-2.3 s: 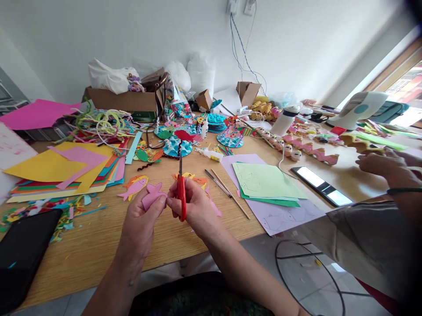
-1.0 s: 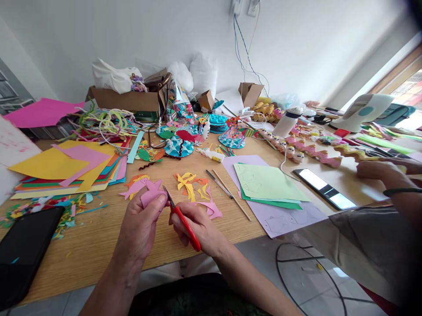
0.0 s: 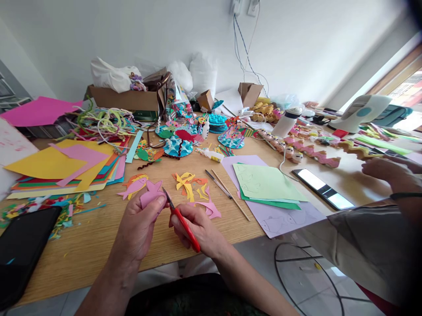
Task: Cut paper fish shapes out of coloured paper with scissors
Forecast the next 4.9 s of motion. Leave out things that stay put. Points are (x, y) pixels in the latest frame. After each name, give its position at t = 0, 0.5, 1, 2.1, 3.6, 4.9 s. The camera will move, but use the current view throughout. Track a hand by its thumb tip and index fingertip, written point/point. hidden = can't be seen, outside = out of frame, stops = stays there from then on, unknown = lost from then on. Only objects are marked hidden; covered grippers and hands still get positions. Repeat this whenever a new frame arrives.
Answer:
red-handled scissors: (181, 218) (181, 220) (183, 223) (186, 227) stops
pink paper fish: (152, 194) (152, 195) (153, 198) (154, 200) (152, 204) (152, 204)
left hand: (169, 198)/(166, 196) (169, 200)/(166, 201) (168, 204)/(166, 201) (170, 207)/(171, 207) (163, 210)/(162, 219) (163, 209)/(159, 222)
right hand: (164, 217)/(176, 230) (165, 220)/(178, 232) (167, 223)/(182, 234) (171, 229)/(189, 238) stops

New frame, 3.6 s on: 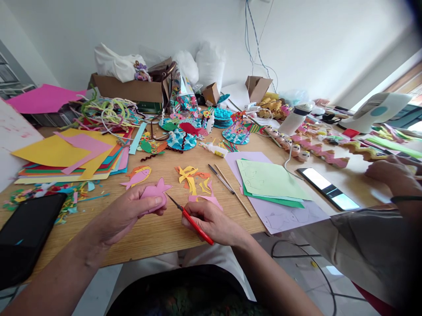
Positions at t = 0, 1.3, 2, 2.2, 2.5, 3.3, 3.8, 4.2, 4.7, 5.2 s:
red-handled scissors: (189, 219) (187, 218) (189, 179) (187, 177) (179, 178) (186, 188) (183, 211) (182, 216) (184, 216) (187, 218)
pink paper fish: (155, 194) (155, 194) (165, 201) (167, 203) (166, 208) (168, 200) (162, 199) (162, 200) (167, 201) (171, 201)
left hand: (166, 201)/(165, 209) (166, 200)/(162, 212) (173, 202)/(170, 216) (171, 200)/(171, 207) (170, 200)/(164, 209) (167, 191)/(165, 193) (160, 188)/(159, 190) (160, 188)/(161, 190) (171, 190)/(169, 196) (175, 191)/(172, 192)
right hand: (175, 219)/(191, 227) (174, 220)/(191, 228) (172, 194)/(182, 184) (173, 195)/(181, 184) (170, 193)/(176, 185) (167, 198)/(179, 196) (169, 212)/(184, 222) (165, 218)/(181, 227) (167, 219)/(185, 226) (169, 219)/(181, 226)

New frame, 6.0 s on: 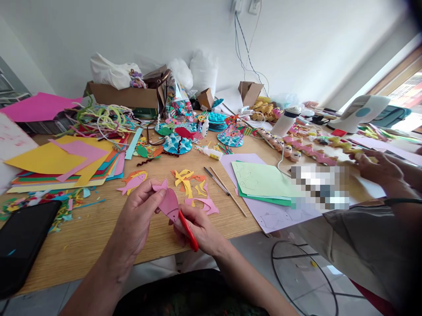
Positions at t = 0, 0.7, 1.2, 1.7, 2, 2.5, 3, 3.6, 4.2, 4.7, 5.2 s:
red-handled scissors: (184, 222) (187, 223) (187, 224) (185, 223) (186, 223) (186, 224) (188, 226) (189, 227) (190, 229) stops
pink paper fish: (169, 202) (174, 200) (177, 200) (178, 200) (178, 200) (179, 200) (179, 202) (179, 205) (178, 208) (177, 211) (178, 214)
left hand: (168, 190)/(165, 197) (173, 189)/(169, 200) (176, 193)/(171, 201) (176, 193)/(172, 200) (176, 194)/(175, 198) (171, 190)/(173, 198) (172, 192)/(172, 201) (173, 192)/(171, 203) (172, 193)/(171, 206) (171, 195)/(169, 206) (173, 197)/(169, 208)
right hand: (166, 220)/(179, 229) (170, 216)/(175, 227) (170, 216)/(177, 228) (170, 216)/(170, 230) (172, 216)/(174, 232) (171, 216)/(181, 234) (171, 219)/(180, 231) (172, 219)/(183, 232) (172, 220)/(179, 232) (172, 221)/(183, 233) (173, 220)/(182, 233)

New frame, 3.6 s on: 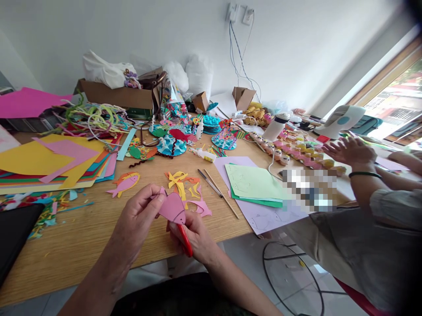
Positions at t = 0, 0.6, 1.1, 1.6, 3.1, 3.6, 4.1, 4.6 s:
red-handled scissors: (182, 230) (182, 232) (183, 232) (183, 234) (181, 201) (171, 184) (175, 179) (179, 178)
pink paper fish: (172, 207) (171, 211) (170, 214) (170, 217) (162, 209) (159, 210) (156, 211) (157, 215)
left hand: (166, 195)/(164, 205) (165, 195)/(163, 208) (164, 197)/(162, 209) (166, 199)/(161, 211) (160, 192)/(155, 205) (159, 194)/(154, 206) (156, 194)/(155, 206) (158, 196)/(153, 210)
right hand: (164, 222)/(175, 235) (164, 223)/(171, 235) (165, 224)/(175, 236) (165, 223)/(175, 236) (167, 201)/(176, 213) (151, 196)/(165, 188) (153, 193)/(168, 184) (157, 189)/(171, 181)

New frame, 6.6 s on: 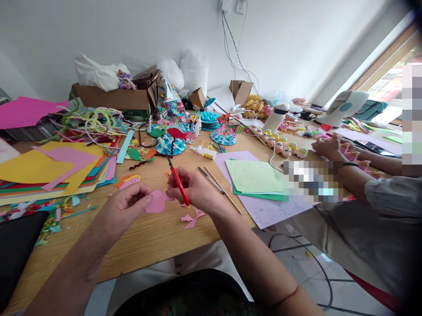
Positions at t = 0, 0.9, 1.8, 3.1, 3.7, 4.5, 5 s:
red-handled scissors: (177, 180) (177, 182) (186, 189) (196, 200) (209, 202) stops
pink paper fish: (156, 202) (141, 184) (138, 185) (115, 192) (126, 186) stops
left hand: (158, 195)/(151, 204) (152, 191)/(152, 192) (157, 194)/(153, 195) (118, 190)/(113, 192) (121, 183)/(125, 182) (102, 210)/(109, 193) (25, 234)/(20, 222)
right hand: (160, 195)/(170, 184) (153, 192)/(166, 186) (164, 200)/(175, 196) (179, 209)/(188, 205) (193, 206)/(202, 208) (196, 209)/(201, 209) (195, 209)/(200, 209)

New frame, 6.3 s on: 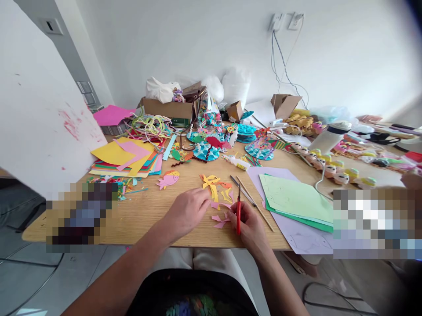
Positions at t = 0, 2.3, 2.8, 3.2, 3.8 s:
red-handled scissors: (239, 210) (277, 222) (285, 223) (314, 224) (298, 193)
light green paper sheet with fish outlines: (296, 198) hidden (300, 191) (313, 166) (291, 152)
right hand: (227, 211)/(230, 213) (272, 223)/(273, 226) (275, 220)/(276, 224) (295, 214)/(293, 222) (285, 185)/(288, 189)

